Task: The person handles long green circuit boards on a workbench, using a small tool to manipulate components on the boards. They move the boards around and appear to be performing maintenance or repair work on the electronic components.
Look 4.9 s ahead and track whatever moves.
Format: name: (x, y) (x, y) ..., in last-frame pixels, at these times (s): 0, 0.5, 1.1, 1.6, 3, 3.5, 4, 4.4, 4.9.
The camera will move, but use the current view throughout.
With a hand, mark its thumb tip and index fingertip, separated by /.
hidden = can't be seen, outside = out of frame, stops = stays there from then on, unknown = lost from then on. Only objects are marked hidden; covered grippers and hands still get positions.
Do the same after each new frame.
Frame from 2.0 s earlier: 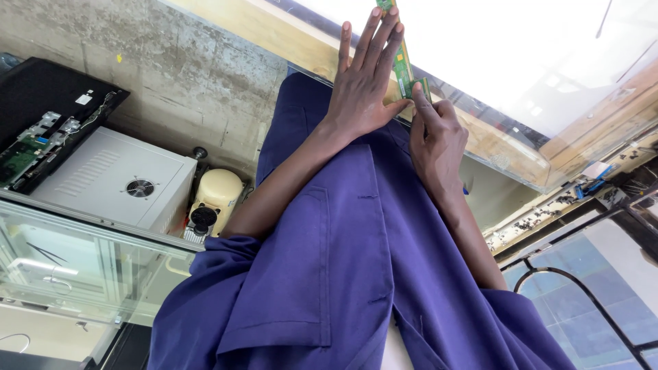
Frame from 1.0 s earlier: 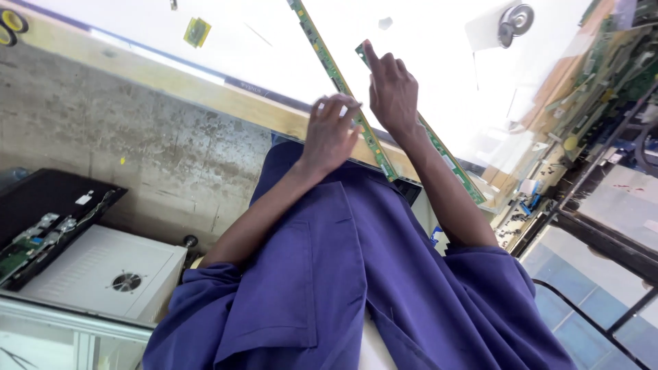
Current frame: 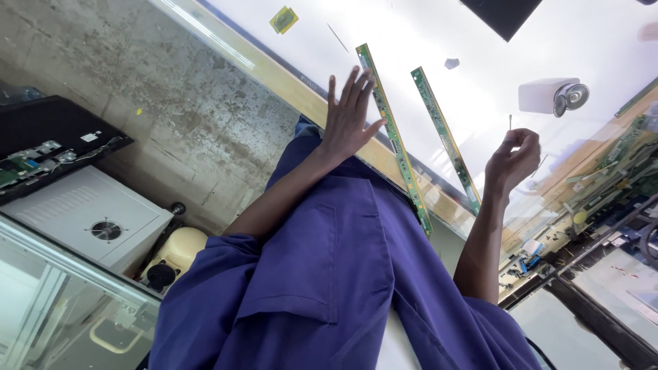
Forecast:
cotton swab: (510, 125) (559, 120) (584, 110) (573, 104) (381, 94) (376, 80) (372, 75) (373, 78) (581, 110)
left hand: (390, 119)/(373, 78) (386, 109)/(369, 64) (386, 109)/(368, 65) (386, 109)/(370, 66) (383, 109)/(362, 64) (381, 109)/(361, 62) (381, 109)/(361, 63) (381, 108)/(361, 62) (386, 103)/(366, 62)
right hand: (515, 135)/(511, 136) (568, 127)/(565, 123) (591, 122)/(590, 114) (574, 120)/(568, 110) (389, 102)/(385, 97) (381, 83)/(376, 79) (378, 79)/(373, 75) (381, 81)/(375, 75) (579, 124)/(579, 116)

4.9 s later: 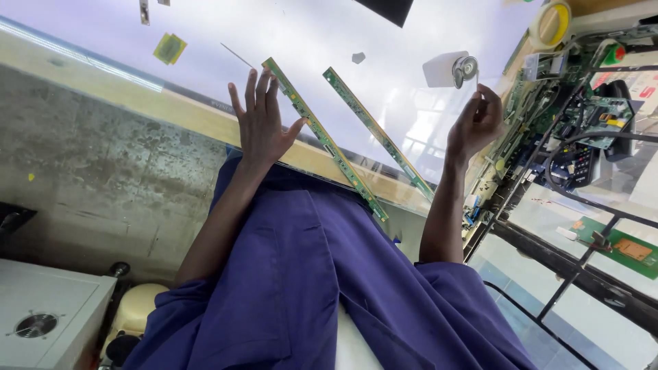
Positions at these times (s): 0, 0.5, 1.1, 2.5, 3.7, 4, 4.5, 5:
cotton swab: (477, 82) (471, 79) (475, 85) (290, 89) (327, 100) (491, 85) (469, 81) (469, 85)
right hand: (479, 94)/(477, 87) (475, 93)/(468, 83) (478, 98)/(476, 94) (295, 92)/(289, 87) (338, 107)/(333, 102) (487, 99)/(484, 92) (474, 93)/(468, 84) (473, 100)/(471, 89)

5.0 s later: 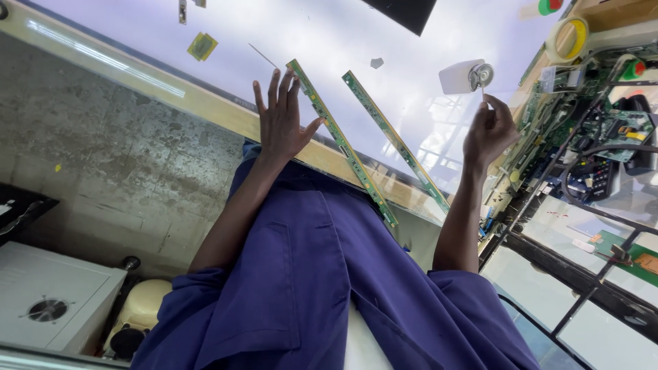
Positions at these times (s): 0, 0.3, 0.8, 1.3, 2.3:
cotton swab: (483, 92) (381, 106) (317, 98) (314, 92) (390, 88)
right hand: (486, 107)/(484, 96) (390, 117)/(384, 122) (322, 102)/(317, 95) (317, 95)/(312, 90) (376, 115)/(383, 103)

